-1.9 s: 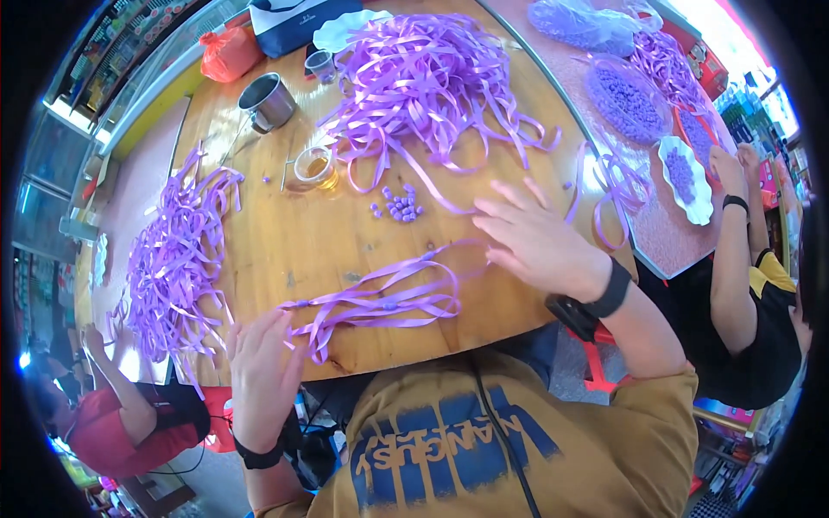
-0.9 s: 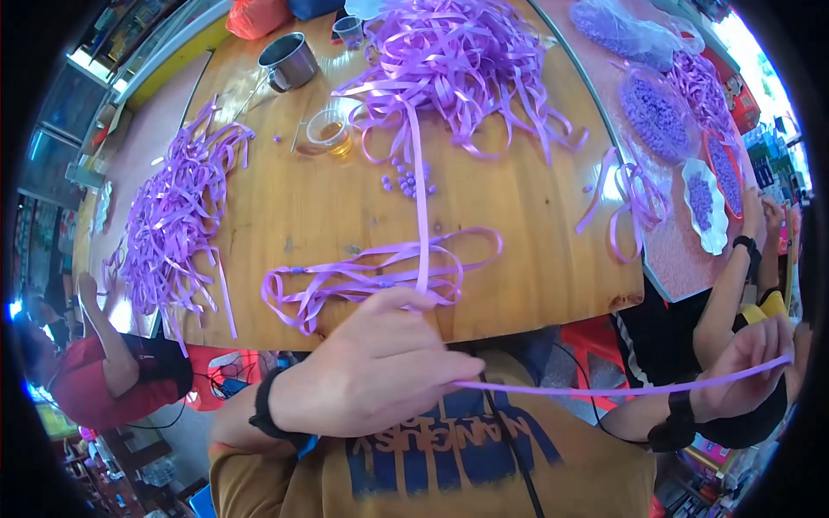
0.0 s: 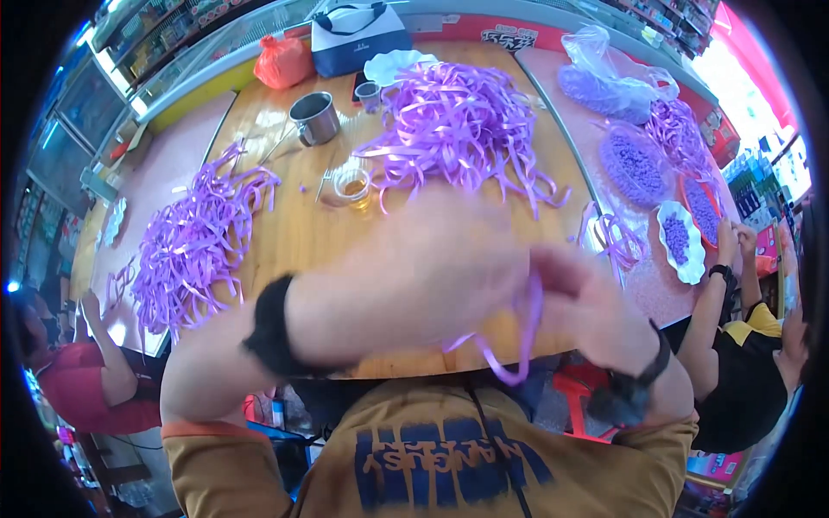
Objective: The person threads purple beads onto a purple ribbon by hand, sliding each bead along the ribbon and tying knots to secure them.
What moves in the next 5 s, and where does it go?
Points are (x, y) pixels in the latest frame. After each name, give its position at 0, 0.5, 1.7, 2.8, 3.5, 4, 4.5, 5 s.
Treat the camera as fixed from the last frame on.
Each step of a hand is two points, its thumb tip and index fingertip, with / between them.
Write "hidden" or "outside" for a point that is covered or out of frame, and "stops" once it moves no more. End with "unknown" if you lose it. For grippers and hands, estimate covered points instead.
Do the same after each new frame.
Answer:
purple satin ribbon: (518, 369) hidden (299, 444) (507, 295) (533, 296) (502, 294) stops
left hand: (507, 285)/(508, 278) (269, 287)/(268, 276) (199, 436)/(200, 426) (351, 244)/(348, 225) (392, 255)/(388, 247) (415, 359)/(409, 359) (420, 364)/(420, 349) (411, 352)/(417, 349)
right hand: (527, 301)/(506, 271) (533, 364)/(516, 323) (452, 443)/(440, 424) (439, 358)/(435, 345) (480, 343)/(477, 345) (435, 372)/(431, 347) (440, 362)/(438, 351) (434, 370)/(434, 361)

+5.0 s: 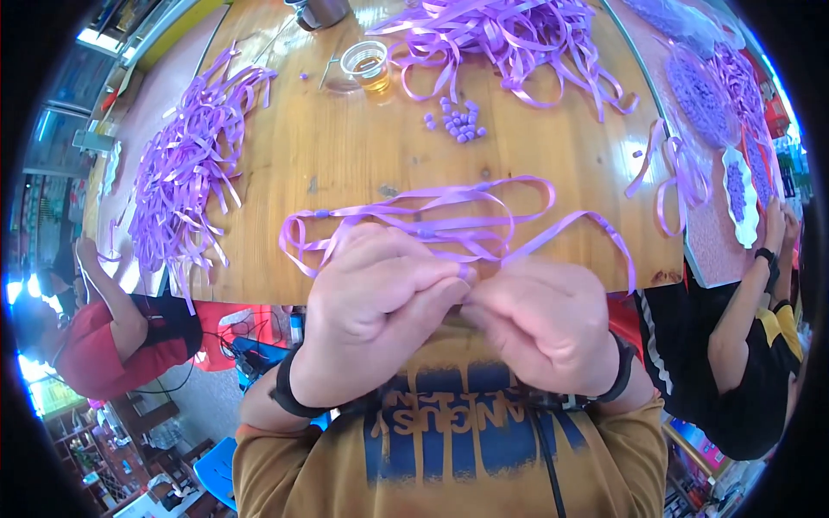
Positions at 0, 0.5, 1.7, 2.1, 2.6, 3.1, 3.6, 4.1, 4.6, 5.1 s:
purple satin ribbon: (583, 214) (584, 214) (585, 214) (579, 212) (573, 212) (564, 218) (534, 290) (451, 301) (537, 244) (542, 235)
small purple bead: (466, 273) (483, 309) (493, 296) (482, 294) (468, 298) (494, 315) hidden hidden hidden hidden
left hand: (447, 288)/(455, 284) (467, 317)/(468, 307) (475, 291)/(483, 276) (460, 296)/(466, 285) (431, 304)/(447, 284) (470, 330)/(470, 322) (402, 331)/(412, 326) (251, 327)/(255, 323) (451, 326)/(448, 317) (428, 314)/(427, 313)
right hand: (476, 312)/(478, 302) (494, 314)/(490, 297) (509, 292)/(510, 286) (494, 301)/(501, 290) (499, 311)/(504, 303) (524, 336)/(532, 334) (766, 200)/(756, 206) (769, 223)/(759, 206) (468, 333)/(442, 258) (461, 320)/(447, 295)

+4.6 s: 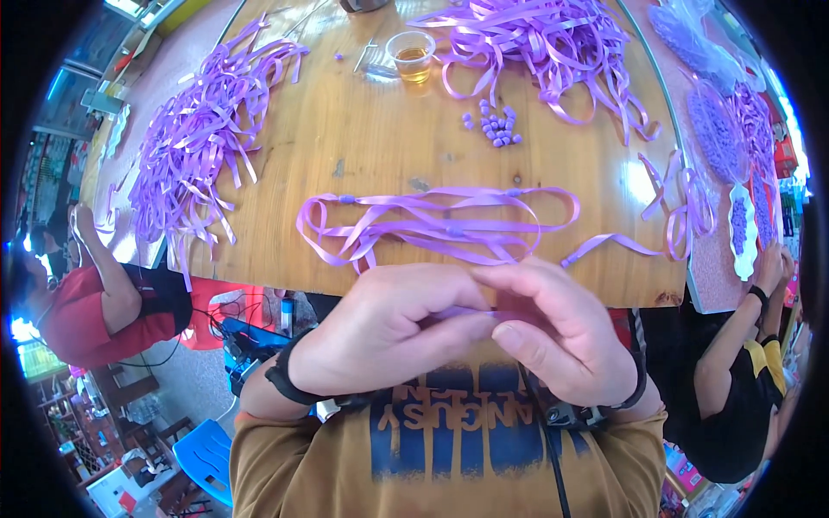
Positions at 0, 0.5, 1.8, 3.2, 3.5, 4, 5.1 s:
purple satin ribbon: (576, 255) (578, 247) (597, 240) (592, 237) (591, 239) (574, 254) (561, 278)
small purple bead: hidden hidden hidden (517, 297) (517, 303) (491, 304) (607, 292)
left hand: (483, 327)/(481, 318) (460, 313)/(457, 312) (490, 294)/(485, 290) (496, 304)/(505, 293) (501, 296)/(507, 290) (472, 303)/(476, 299) (278, 223)/(301, 217)
right hand: (504, 336)/(488, 259) (492, 322)/(483, 296) (510, 300)/(512, 277) (528, 294)/(531, 284) (532, 297)/(533, 290) (516, 315)/(522, 306) (580, 302)/(580, 280)

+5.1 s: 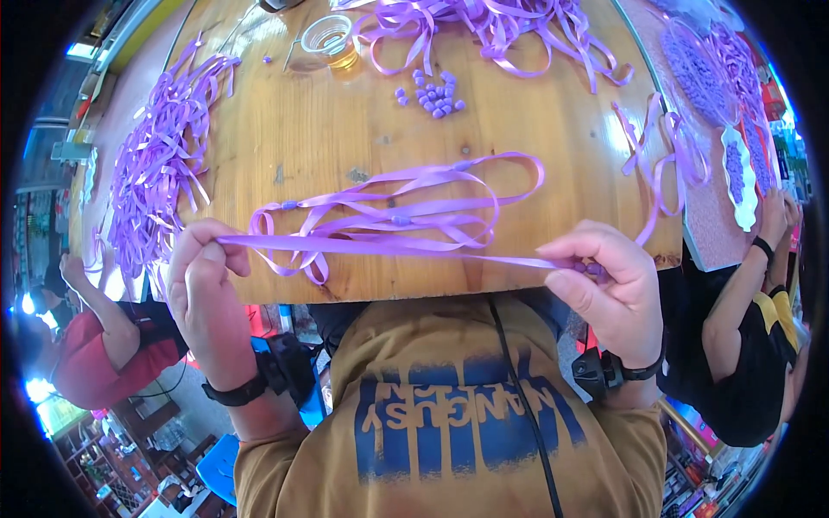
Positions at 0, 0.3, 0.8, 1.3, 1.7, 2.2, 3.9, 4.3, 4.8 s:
purple satin ribbon: (518, 260) (495, 269) (492, 327) (373, 213) (384, 213) (388, 235) (446, 295) (428, 273) (474, 292)
small purple bead: (583, 268) (541, 273) (493, 328) (498, 308) (503, 291) (508, 266) (467, 269) (458, 267) (482, 289)
left hand: (215, 249)/(237, 237) (280, 218)/(264, 178) (460, 332)/(475, 311) (109, 277)/(116, 261) (130, 292)/(130, 272) (212, 290)/(221, 238) (448, 272)/(457, 269) (449, 283)/(451, 266) (450, 287)/(466, 287)
right hand: (550, 283)/(548, 257) (550, 280)/(536, 256) (508, 331)/(506, 327) (720, 191)/(706, 192) (725, 186)/(710, 181) (518, 296)/(519, 267) (481, 285)/(476, 263) (480, 269)/(475, 255) (470, 308)/(451, 255)

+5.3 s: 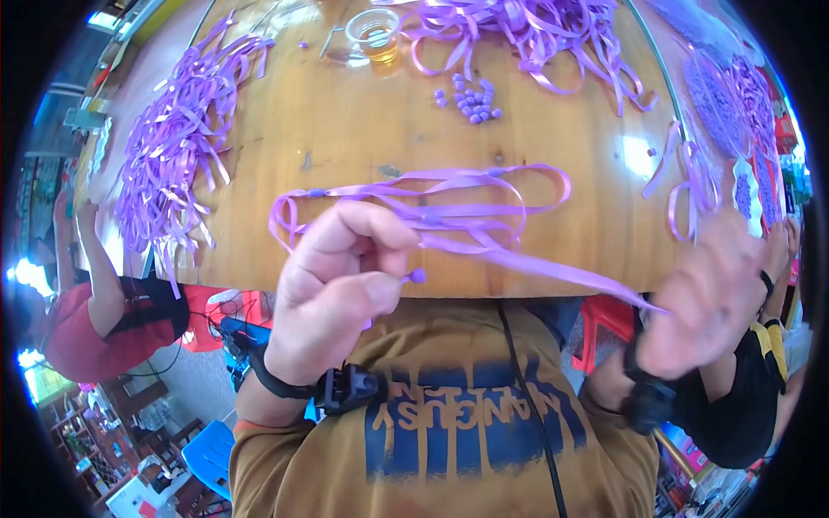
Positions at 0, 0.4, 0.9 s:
purple satin ribbon: (531, 265) (467, 293) (440, 291)
small purple bead: (417, 276) (430, 307) (475, 292)
left hand: (382, 283)/(396, 230) (363, 326)/(377, 263) (427, 311)/(434, 246)
right hand: (755, 241)/(747, 265) (479, 352)/(477, 288) (471, 318)/(465, 286)

